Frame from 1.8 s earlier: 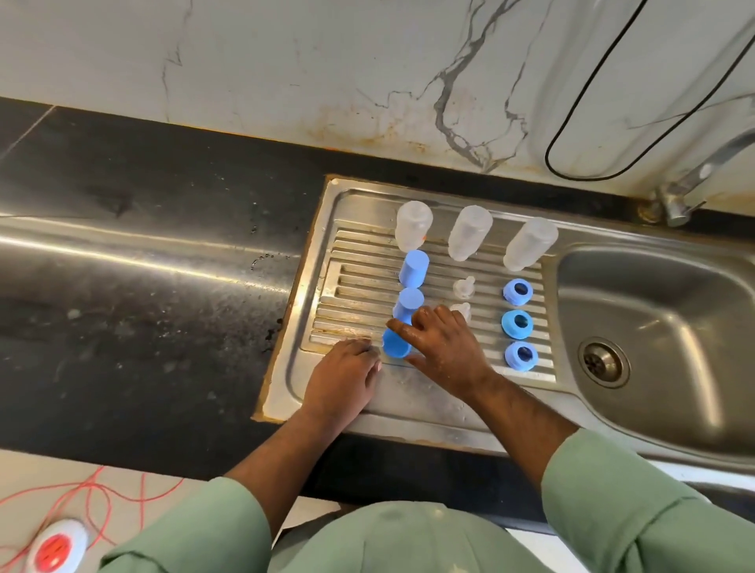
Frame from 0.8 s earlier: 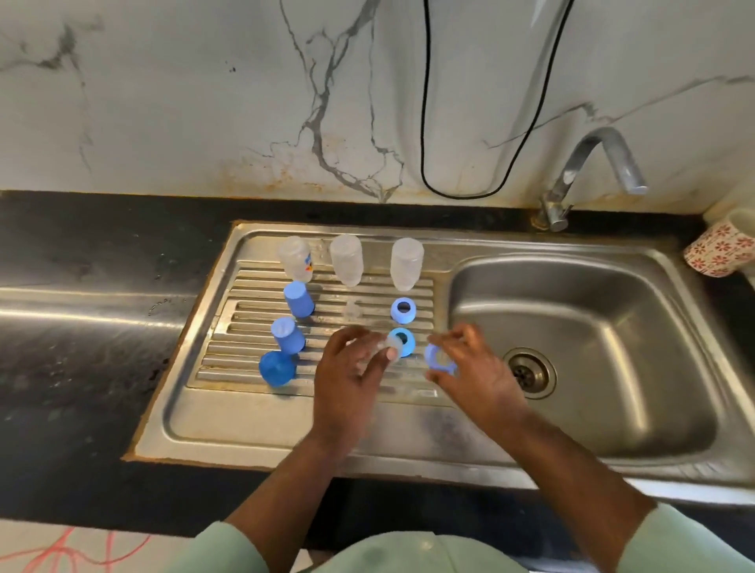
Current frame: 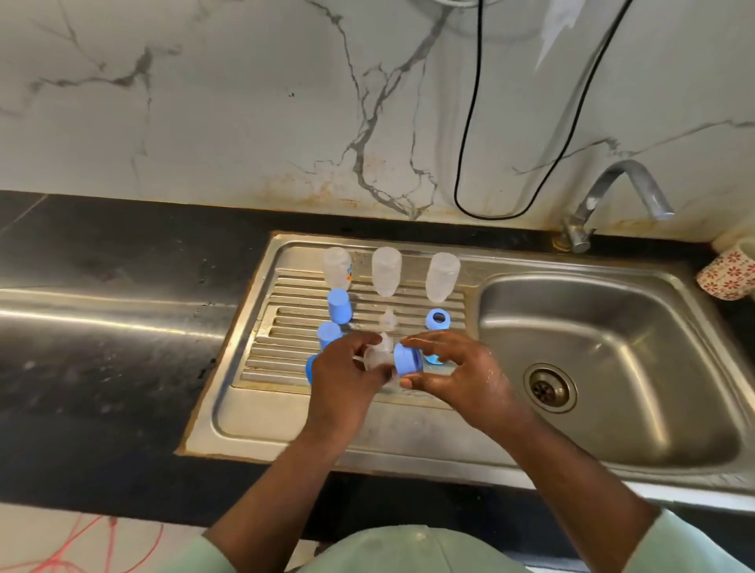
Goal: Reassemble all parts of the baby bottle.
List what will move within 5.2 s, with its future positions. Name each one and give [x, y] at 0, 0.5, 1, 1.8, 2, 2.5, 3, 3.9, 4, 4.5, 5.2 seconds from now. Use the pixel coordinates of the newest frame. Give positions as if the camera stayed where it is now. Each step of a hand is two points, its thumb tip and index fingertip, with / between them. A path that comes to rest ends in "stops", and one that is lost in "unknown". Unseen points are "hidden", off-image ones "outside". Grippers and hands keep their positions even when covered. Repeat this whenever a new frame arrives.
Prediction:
periwinkle screw ring: [407, 358] [360, 358] [355, 358] [362, 342] [368, 341] [369, 353] [390, 339] [377, 336] [381, 331] [390, 311] [393, 327]
clear silicone nipple: [377, 357] [344, 361] [348, 354] [364, 343] [370, 342] [370, 353] [390, 340] [377, 336] [381, 331] [390, 314] [393, 328]
left hand: [393, 364]/[381, 341] [343, 363]/[345, 334] [345, 353]/[350, 332] [361, 332]/[369, 343] [365, 329]/[371, 340] [385, 348]/[383, 352] [394, 340]/[409, 349] [379, 329]/[383, 322] [389, 333]/[394, 326] [388, 312]/[400, 305] [386, 314]/[394, 312]
right hand: [401, 383]/[400, 339] [352, 379]/[364, 339] [348, 380]/[359, 339] [353, 365]/[360, 313] [361, 364]/[362, 317] [368, 338]/[355, 333] [386, 328]/[383, 325] [374, 324]/[375, 321] [378, 323]/[376, 315] [377, 307]/[382, 296] [377, 322]/[384, 314]

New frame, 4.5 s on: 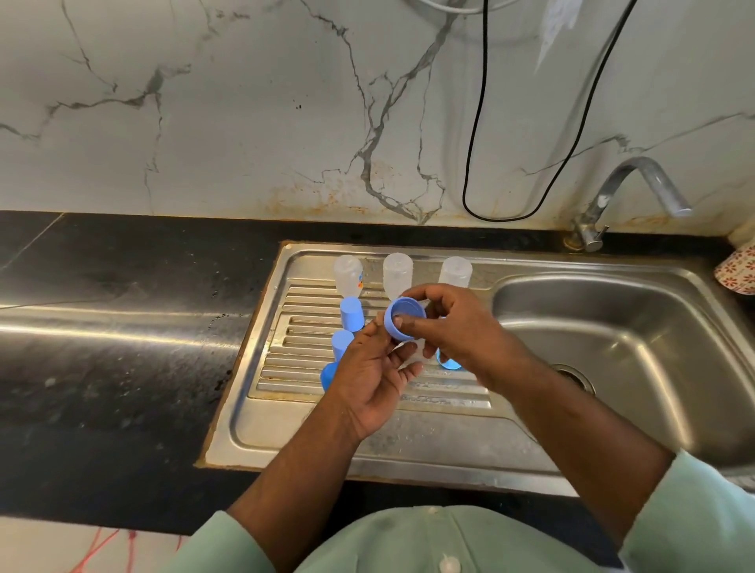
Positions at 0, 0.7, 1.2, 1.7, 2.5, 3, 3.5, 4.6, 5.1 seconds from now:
plain clear baby bottle: [454, 273] [454, 273] [454, 273] [454, 273] [454, 273] [454, 273] [456, 270] [359, 368] [393, 359]
periwinkle screw ring: [405, 319] [408, 334] [397, 330] [386, 337] [403, 322] [466, 321] [484, 313] [388, 354] [420, 336]
clear silicone nipple: [405, 321] [408, 335] [397, 331] [385, 338] [401, 323] [454, 307] hidden [408, 342] [444, 329]
left hand: [402, 320]/[414, 312] [401, 321]/[408, 319] [400, 330]/[405, 325] [384, 326]/[388, 352] [392, 313]/[389, 325] [434, 297]/[428, 291] [466, 282]/[460, 254] [377, 405]/[374, 334] [411, 390]/[393, 322]
right hand: [392, 315]/[396, 304] [391, 330]/[398, 322] [381, 331]/[394, 319] [371, 333]/[387, 324] [406, 311]/[391, 312] [467, 332]/[462, 309] [478, 311]/[492, 299] [395, 380]/[381, 325] [400, 353]/[416, 328]

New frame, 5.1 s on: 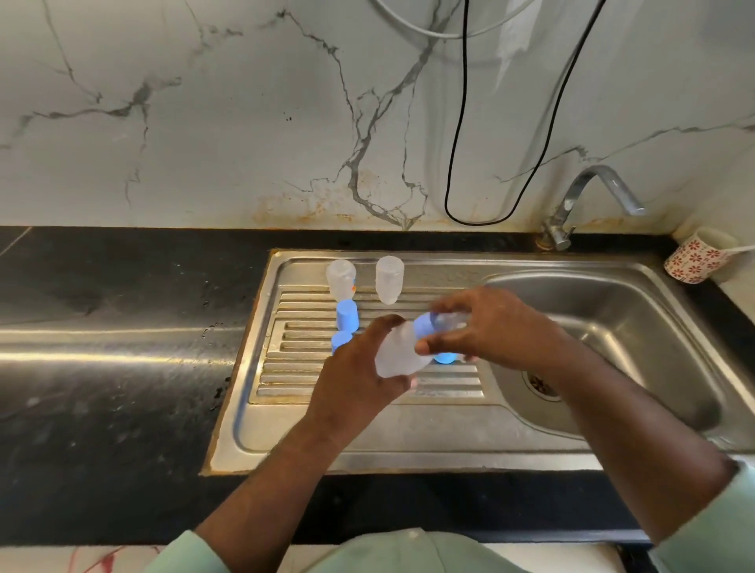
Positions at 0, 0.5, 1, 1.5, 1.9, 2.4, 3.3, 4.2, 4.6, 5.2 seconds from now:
plain clear baby bottle: [400, 351] [409, 347] [354, 326] [289, 312] [287, 325] [348, 299] [300, 301] [222, 284] stops
periwinkle screw ring: [426, 327] [438, 327] [372, 306] [301, 291] [299, 307] [368, 285] [309, 279] [216, 268] stops
clear silicone nipple: [447, 320] [449, 321] [375, 299] [316, 282] [313, 299] hidden hidden hidden hidden hidden
tall periwinkle bottle cap: [341, 340] [341, 340] [341, 340] [341, 340] [345, 351] [395, 275] [319, 257] [215, 254] [203, 248] [203, 248]
left hand: [418, 380]/[398, 317] [432, 381]/[422, 321] [384, 356]/[367, 312] [316, 326]/[288, 299] [312, 343]/[285, 307] [369, 322]/[347, 274] [332, 315]/[299, 280] [236, 294]/[217, 267] [270, 326]/[239, 290] [385, 355]/[378, 329]
right hand: [412, 342]/[422, 321] [432, 341]/[413, 314] [348, 297]/[364, 297] [329, 250]/[332, 276] [359, 347]/[330, 338] [412, 289]/[399, 255] [324, 208]/[333, 262] [251, 294]/[255, 288] [282, 285]/[286, 282] [447, 338]/[437, 332]

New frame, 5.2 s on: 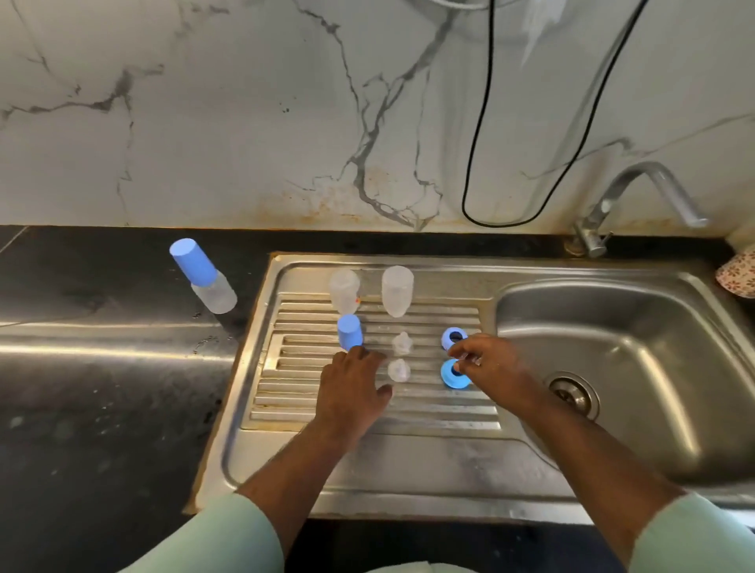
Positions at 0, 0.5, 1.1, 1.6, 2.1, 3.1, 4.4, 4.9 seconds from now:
turquoise screw ring: [455, 373] [458, 379] [455, 362] [392, 364] [366, 373] [351, 353] [348, 342] [332, 345]
clear silicone nipple: [399, 371] [407, 373] [397, 373] [375, 362] [365, 368] [358, 351] [350, 339] [335, 339]
left hand: [390, 382]/[384, 350] [410, 368]/[401, 367] [416, 387]/[399, 370] [368, 374]/[392, 353] [363, 366]/[349, 295] [345, 354]/[366, 371] [329, 341]/[352, 350] [332, 338]/[339, 343]
right hand: [461, 364]/[449, 356] [455, 392]/[453, 362] [449, 377]/[447, 339] [390, 383]/[384, 338] [365, 390]/[361, 343] [337, 378]/[358, 332] [329, 362]/[336, 311] [313, 363]/[318, 321]

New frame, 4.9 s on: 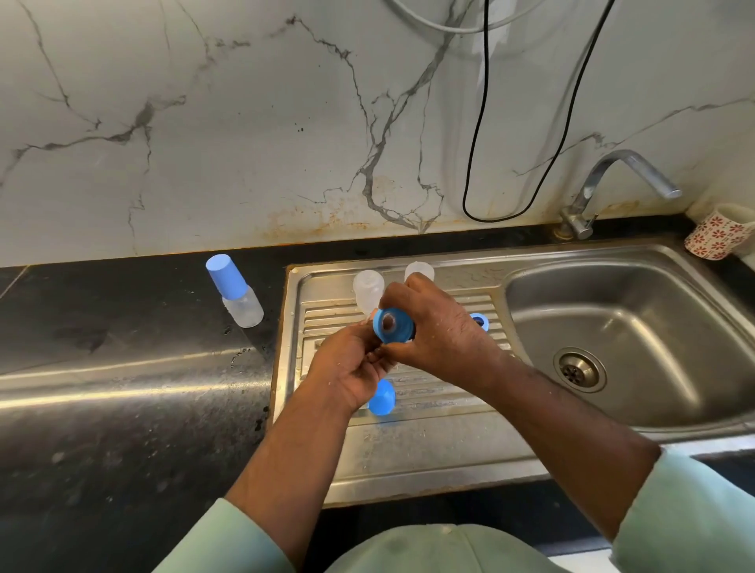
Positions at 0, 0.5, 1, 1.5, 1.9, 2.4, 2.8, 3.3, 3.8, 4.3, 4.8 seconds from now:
cartoon-printed baby bottle: [369, 291] [369, 291] [369, 291] [369, 261] [368, 233] [395, 295] [413, 296] [433, 303] [427, 309] [434, 326] [427, 327]
turquoise screw ring: [394, 325] [395, 328] [421, 325] [444, 310] [457, 262] [448, 273] [455, 282] [471, 296] [467, 301] [454, 312] [408, 319]
clear silicone nipple: [389, 324] [394, 329] [421, 325] [450, 294] [461, 256] [472, 267] [476, 274] hidden hidden hidden hidden
left hand: [387, 323]/[393, 327] [391, 323]/[405, 332] [418, 321]/[424, 321] [398, 269]/[382, 253] [379, 242]/[356, 215] [382, 278]/[381, 292] [402, 268]/[406, 295] [453, 315]/[423, 281] [439, 331]/[423, 285] [454, 339]/[427, 299] [450, 350]/[431, 308]
right hand: [380, 343]/[380, 304] [383, 336]/[384, 306] [412, 314]/[413, 302] [444, 306]/[451, 291] [446, 280]/[452, 251] [453, 296]/[460, 262] [463, 300]/[453, 258] [459, 261]/[466, 304] [454, 280]/[455, 295] [445, 279]/[451, 297] [436, 282]/[442, 305]

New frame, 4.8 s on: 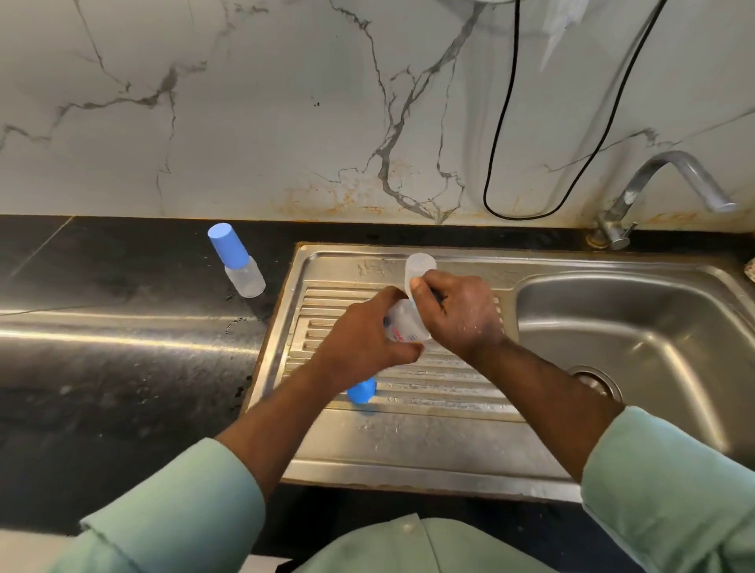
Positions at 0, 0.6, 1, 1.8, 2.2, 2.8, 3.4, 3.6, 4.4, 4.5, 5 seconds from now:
cartoon-printed baby bottle: [406, 321] [321, 327] [310, 327] [330, 318] [271, 341] [212, 364] [222, 358] stops
turquoise screw ring: [390, 310] [338, 310] [318, 313] [345, 307] [283, 326] [209, 348] stops
periwinkle screw ring: [476, 328] [476, 328] [476, 328] [476, 328] [476, 328] [476, 328] [476, 328] [478, 325] [473, 325] [463, 323] [426, 335]
clear silicone nipple: hidden [354, 297] [325, 302] hidden hidden hidden hidden hidden hidden hidden hidden
blue dome bottle cap: [362, 390] [359, 384] [398, 287] [355, 295] [272, 313] [205, 337] stops
left hand: [424, 349]/[414, 302] [350, 340]/[326, 301] [336, 341]/[318, 302] [360, 335]/[352, 287] [304, 348]/[282, 313] [234, 371]/[192, 326] [390, 358]/[394, 336] [433, 334]/[425, 315] [420, 343]/[414, 327] [417, 342]/[413, 318] [421, 339]/[413, 278]
right hand: [416, 275]/[421, 300] [366, 393]/[351, 359] [388, 315]/[398, 285] [357, 309]/[340, 272] [234, 308]/[288, 293] [272, 361]/[293, 365] [441, 344]/[436, 339] [484, 334]/[479, 314] [466, 339]/[464, 310] [456, 342]/[454, 309] [415, 357]/[413, 309]

